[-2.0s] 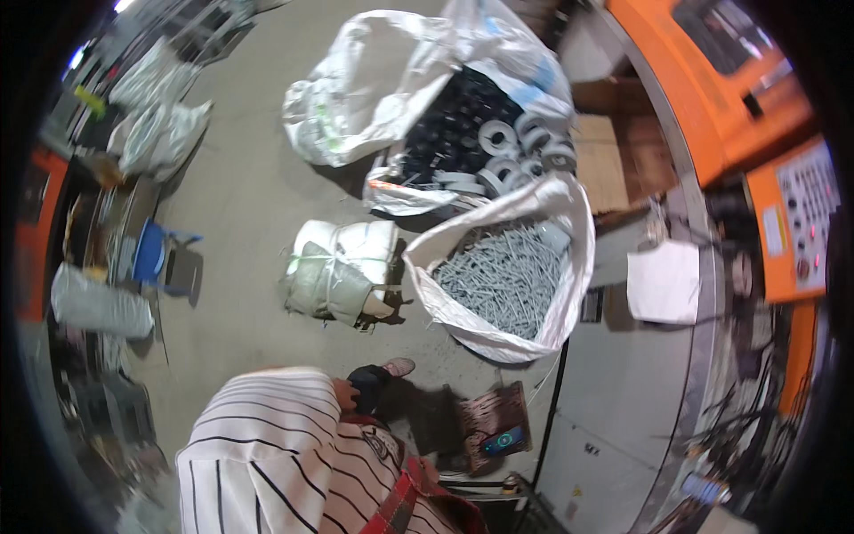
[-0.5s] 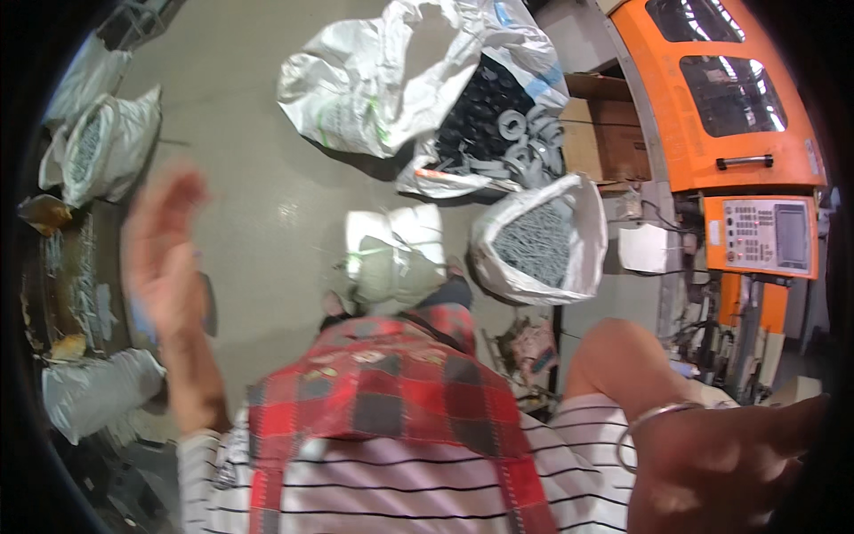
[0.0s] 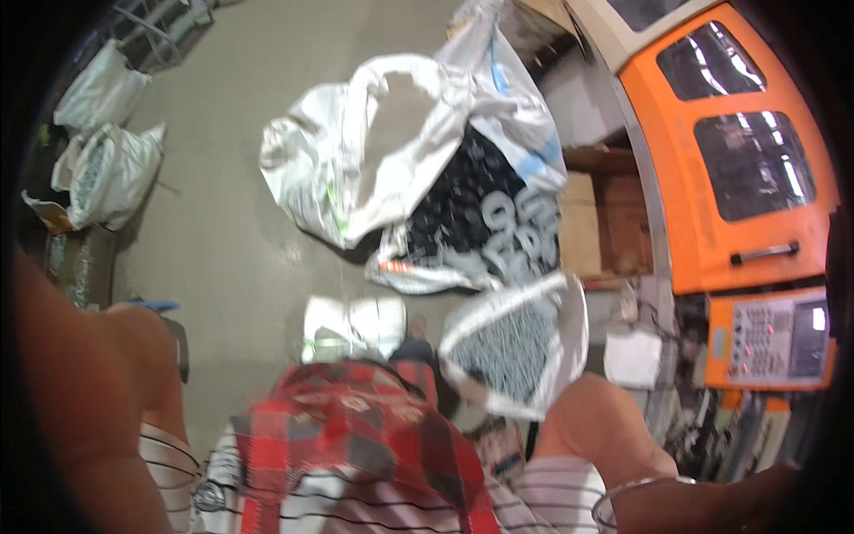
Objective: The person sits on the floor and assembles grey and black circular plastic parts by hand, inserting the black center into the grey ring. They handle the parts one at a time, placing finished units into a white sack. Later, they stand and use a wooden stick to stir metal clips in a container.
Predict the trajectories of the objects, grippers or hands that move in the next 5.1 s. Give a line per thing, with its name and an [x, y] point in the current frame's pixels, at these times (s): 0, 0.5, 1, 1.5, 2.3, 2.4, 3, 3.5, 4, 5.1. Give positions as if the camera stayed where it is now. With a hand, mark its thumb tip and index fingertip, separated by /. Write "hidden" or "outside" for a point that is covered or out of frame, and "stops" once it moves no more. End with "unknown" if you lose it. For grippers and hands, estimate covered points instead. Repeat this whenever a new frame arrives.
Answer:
grey plastic ring: hidden hidden hidden hidden [487, 257] [487, 257] [500, 245] [464, 235] [447, 192] [454, 218]

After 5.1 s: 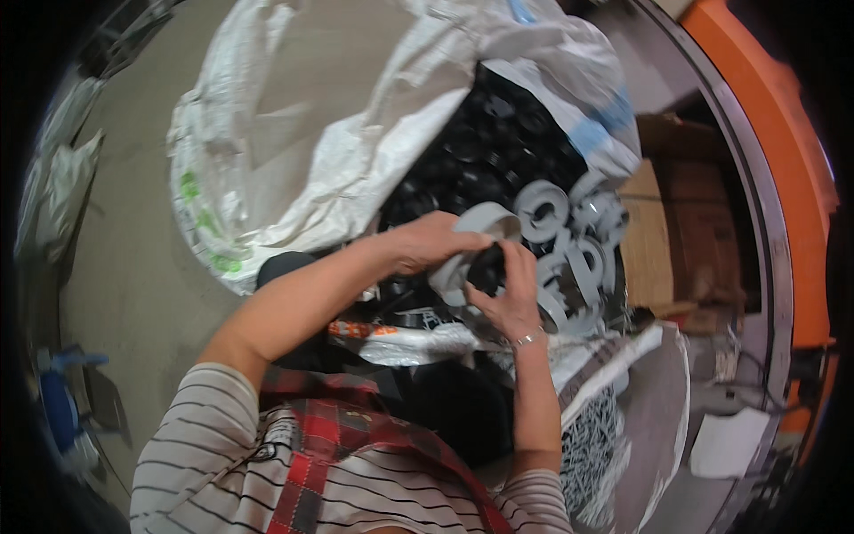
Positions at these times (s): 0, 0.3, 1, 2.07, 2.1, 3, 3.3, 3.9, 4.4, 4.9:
grey plastic ring: [474, 251] [488, 244] [431, 127] hidden hidden hidden hidden hidden hidden hidden
black plastic cap: [486, 270] [496, 254] hidden hidden hidden hidden hidden hidden hidden hidden
grey plastic ring: [540, 211] [540, 211] [540, 211] [446, 188] [435, 185] [468, 233] [465, 230] [471, 218] [301, 88] [297, 141]
black plastic cap: hidden hidden hidden [493, 194] [484, 194] [477, 249] [476, 244] [478, 234] [385, 181] [295, 137]
grey plastic ring: [474, 306] [474, 306] [474, 306] [474, 306] [474, 306] [474, 306] [474, 306] [474, 306] [476, 309] [458, 234]
left hand: [487, 241]/[486, 247] [487, 259]/[485, 248] [436, 178]/[412, 139] [433, 173]/[434, 171] [432, 173]/[431, 171] [476, 220]/[477, 224] [473, 226]/[474, 226] [481, 236]/[480, 215] [444, 172]/[399, 138] [453, 201]/[457, 210]
right hand: [477, 284]/[503, 241] [484, 259]/[499, 244] [494, 225]/[477, 235] [490, 189]/[496, 197] [483, 196]/[496, 202] [476, 268]/[503, 220] [468, 263]/[500, 221] [493, 228]/[484, 229] [476, 336]/[485, 310] [466, 278]/[467, 244]

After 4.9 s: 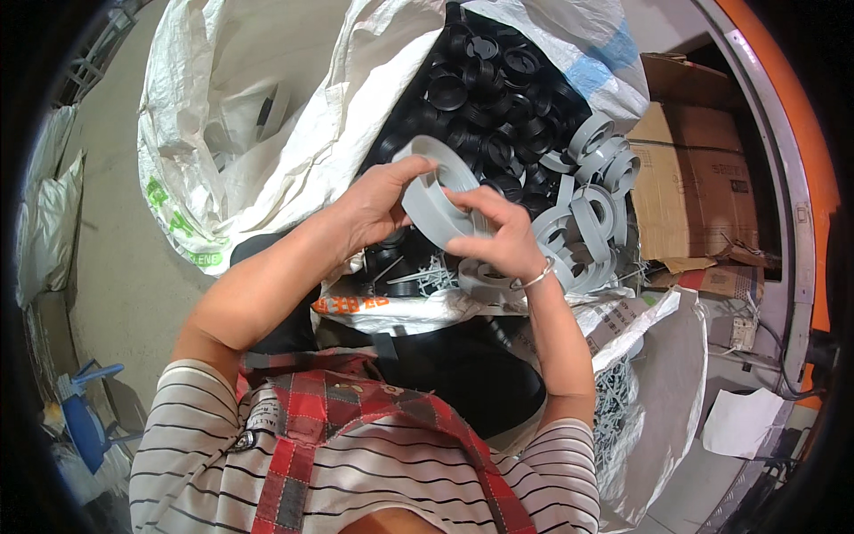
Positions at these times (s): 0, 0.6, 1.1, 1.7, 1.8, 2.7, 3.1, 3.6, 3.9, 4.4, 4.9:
grey plastic ring: [442, 194] [439, 184] [446, 207] [454, 198] [448, 206] [276, 42] [277, 102] stops
black plastic cap: hidden [461, 191] [459, 225] [473, 209] [466, 221] [264, 44] [276, 96] stops
grey plastic ring: hidden hidden hidden hidden hidden [552, 231] [452, 202] [386, 166] [433, 177] [449, 200] [421, 115]
black plastic cap: hidden hidden hidden hidden hidden hidden hidden [459, 163] [453, 177] [465, 214] [370, 182]
left hand: [430, 157]/[438, 166] [451, 167]/[453, 176] [454, 194]/[453, 202] [468, 212]/[461, 204] [463, 210]/[452, 214] [362, 92]/[288, 62] [423, 163]/[431, 187] [396, 137]/[397, 147] [430, 159]/[438, 169] [445, 189]/[455, 191] [424, 182]/[400, 113]
right hand: [453, 244]/[452, 204] [465, 212]/[471, 212] [453, 244]/[471, 194] [452, 233]/[478, 196] [451, 242]/[481, 194] [515, 236]/[537, 221] [461, 241]/[462, 214] [453, 171]/[458, 174] [446, 200]/[464, 169] [452, 234]/[475, 184] [463, 186]/[453, 212]

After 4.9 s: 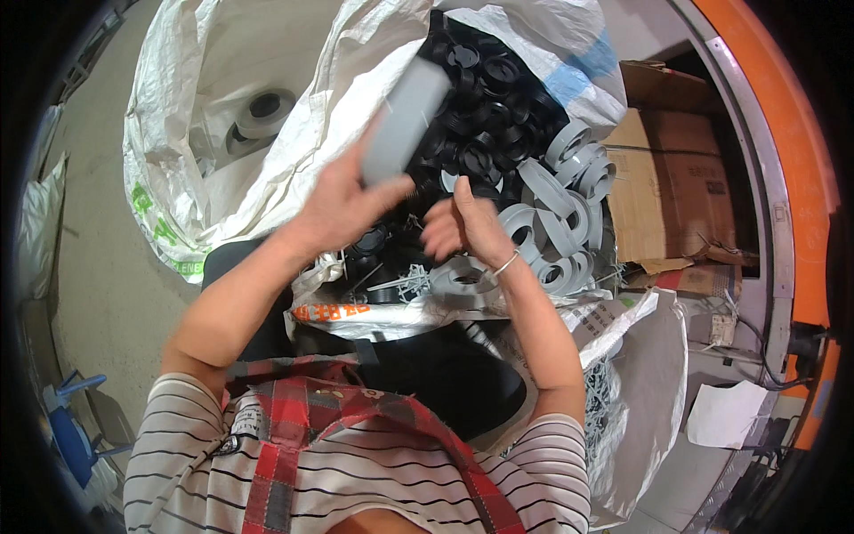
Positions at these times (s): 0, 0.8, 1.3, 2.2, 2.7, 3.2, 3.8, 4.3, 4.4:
grey plastic ring: [403, 123] [208, 157] [208, 157] [208, 157] [208, 157] hidden hidden hidden hidden
black plastic cap: [354, 190] [214, 154] hidden hidden hidden hidden hidden hidden hidden
grey plastic ring: hidden [380, 152] [421, 183] [247, 43] hidden hidden hidden hidden hidden
black plastic cap: hidden [492, 178] [438, 184] [242, 59] hidden hidden hidden hidden hidden
grey plastic ring: hidden [461, 186] [463, 186] [468, 185] [457, 194] [453, 187] [440, 189] [439, 186] [432, 182]
black plastic cap: hidden hidden hidden hidden hidden [522, 217] [459, 195] [452, 195] [447, 190]
left hand: [407, 189]/[384, 121] [393, 136]/[385, 157] [422, 148]/[430, 172] [323, 74]/[265, 60] [394, 153]/[384, 138] [423, 165]/[422, 177] [441, 181]/[438, 181] [446, 205]/[440, 183] [444, 194]/[437, 178]
right hand: [444, 193]/[433, 219] [481, 186]/[503, 184] [432, 206]/[442, 193] [466, 192]/[486, 193] [460, 225]/[469, 201] [527, 204]/[491, 182] [436, 217]/[482, 178] [451, 202]/[449, 222] [459, 196]/[457, 207]

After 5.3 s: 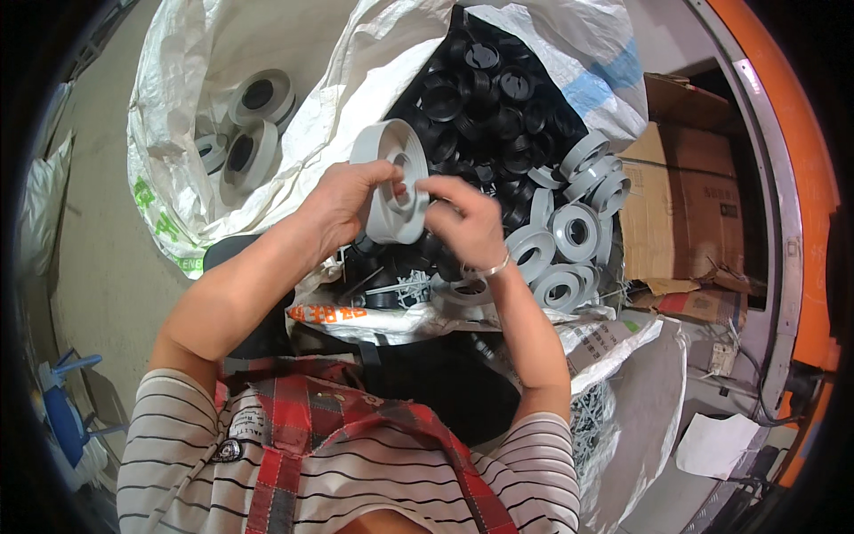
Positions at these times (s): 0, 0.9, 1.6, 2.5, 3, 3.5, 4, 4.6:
grey plastic ring: [391, 182] [449, 201] [445, 192] [223, 155] stops
black plastic cap: hidden [470, 203] [462, 201] [215, 158] stops
grey plastic ring: hidden hidden [534, 266] [436, 191] [372, 138] [438, 207] [433, 201] [293, 75]
black plastic cap: hidden hidden hidden hidden [438, 142] [457, 209] [454, 205] hidden
left hand: [399, 159]/[402, 167] [451, 177]/[448, 196] [452, 200]/[445, 185] [411, 146]/[417, 156] [384, 128]/[383, 130] [435, 183]/[442, 189] [437, 207]/[438, 198] [370, 95]/[313, 74]
right hand: [422, 216]/[427, 188] [448, 230]/[482, 179] [440, 223]/[465, 202] [514, 151]/[466, 163] [433, 157]/[439, 160] [450, 246]/[469, 184] [448, 223]/[459, 226] [532, 226]/[554, 228]

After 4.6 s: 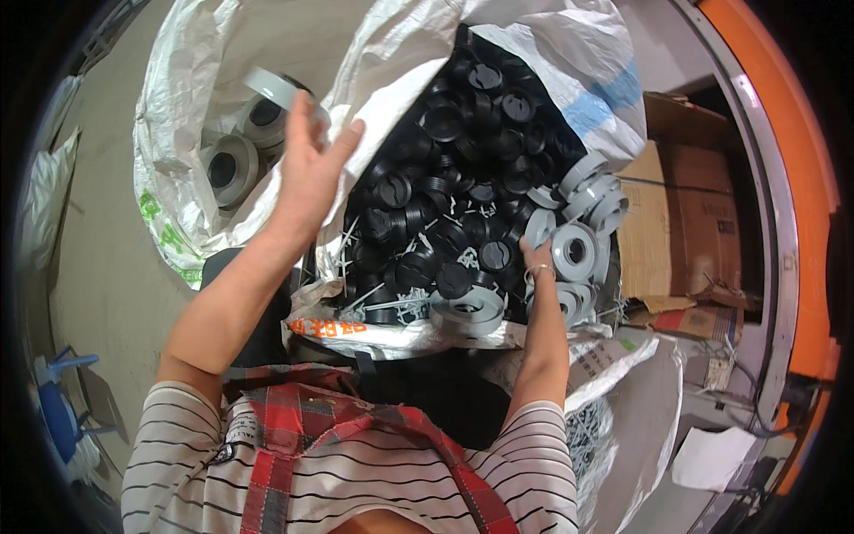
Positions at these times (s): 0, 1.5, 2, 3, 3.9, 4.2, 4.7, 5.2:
grey plastic ring: [284, 99] [257, 115] [257, 115] [257, 115] [257, 115] [257, 115] [257, 115] hidden
grey plastic ring: [539, 230] [454, 182] [472, 211] [462, 189] [462, 193] [458, 198] [446, 162] hidden
black plastic cap: hidden [476, 188] [489, 217] [473, 202] [473, 205] [477, 206] [463, 179] hidden
left hand: [359, 121]/[303, 98] [448, 175]/[448, 175] [469, 203]/[475, 190] [463, 205]/[458, 178] [450, 175]/[451, 177] [456, 193]/[457, 187] [445, 207]/[436, 157] [348, 111]/[315, 62]
right hand: [524, 237]/[546, 238] [457, 217]/[497, 156] [486, 241]/[499, 172] [464, 235]/[494, 167] [469, 230]/[486, 177] [464, 233]/[489, 174] [464, 198]/[453, 228] [545, 195]/[544, 180]

